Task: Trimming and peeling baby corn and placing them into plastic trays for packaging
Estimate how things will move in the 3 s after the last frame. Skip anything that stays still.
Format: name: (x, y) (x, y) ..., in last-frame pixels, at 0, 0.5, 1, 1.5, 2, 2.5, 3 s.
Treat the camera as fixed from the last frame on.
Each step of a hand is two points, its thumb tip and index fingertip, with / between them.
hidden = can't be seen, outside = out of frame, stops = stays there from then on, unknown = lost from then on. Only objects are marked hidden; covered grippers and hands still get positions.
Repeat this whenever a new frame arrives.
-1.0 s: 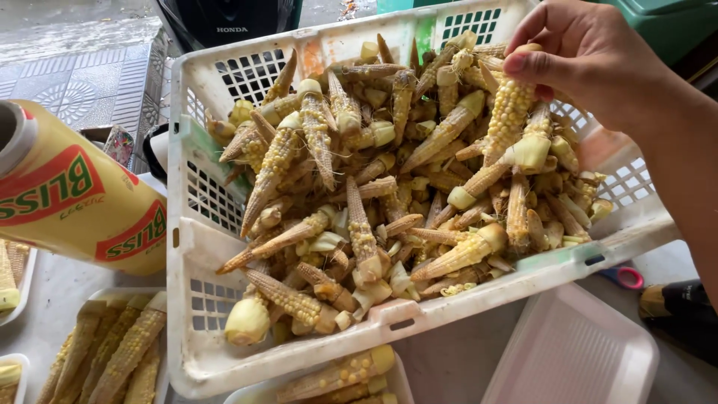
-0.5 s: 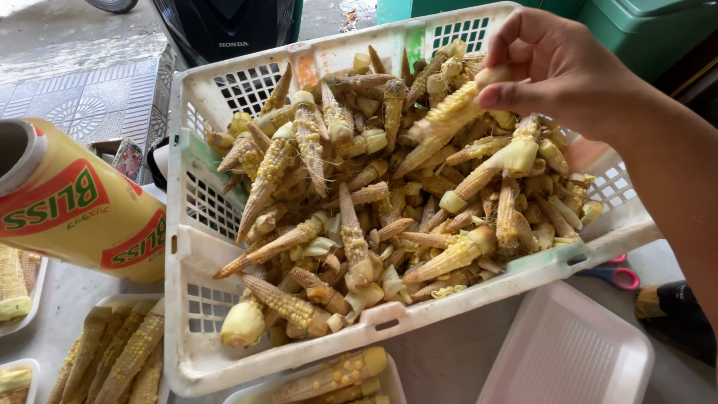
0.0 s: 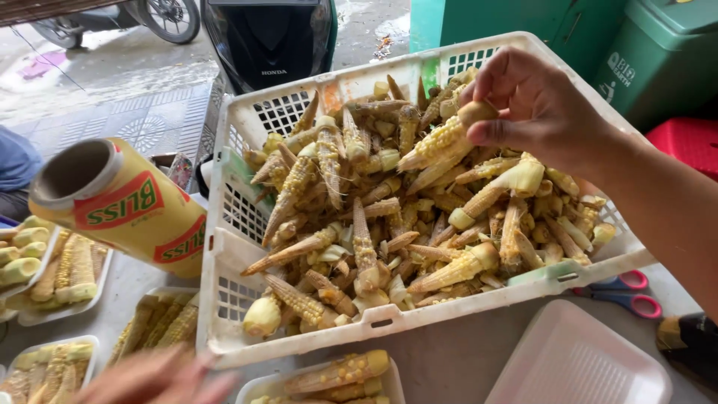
plump yellow baby corn with thick stem: (448, 135) (447, 161) (334, 120) (321, 120) (322, 119) (324, 122) (318, 121)
small slender tan baby corn: (528, 250) (528, 250) (509, 238) (466, 167) hidden hidden hidden
pointed tan baby corn: hidden hidden hidden hidden hidden (517, 239) (462, 168)
right hand: (473, 135)/(484, 101) (467, 165)/(466, 120) (519, 240)/(516, 231) (487, 146)/(492, 142) (497, 220)/(520, 216) (499, 223)/(499, 195) (467, 171)/(455, 148)

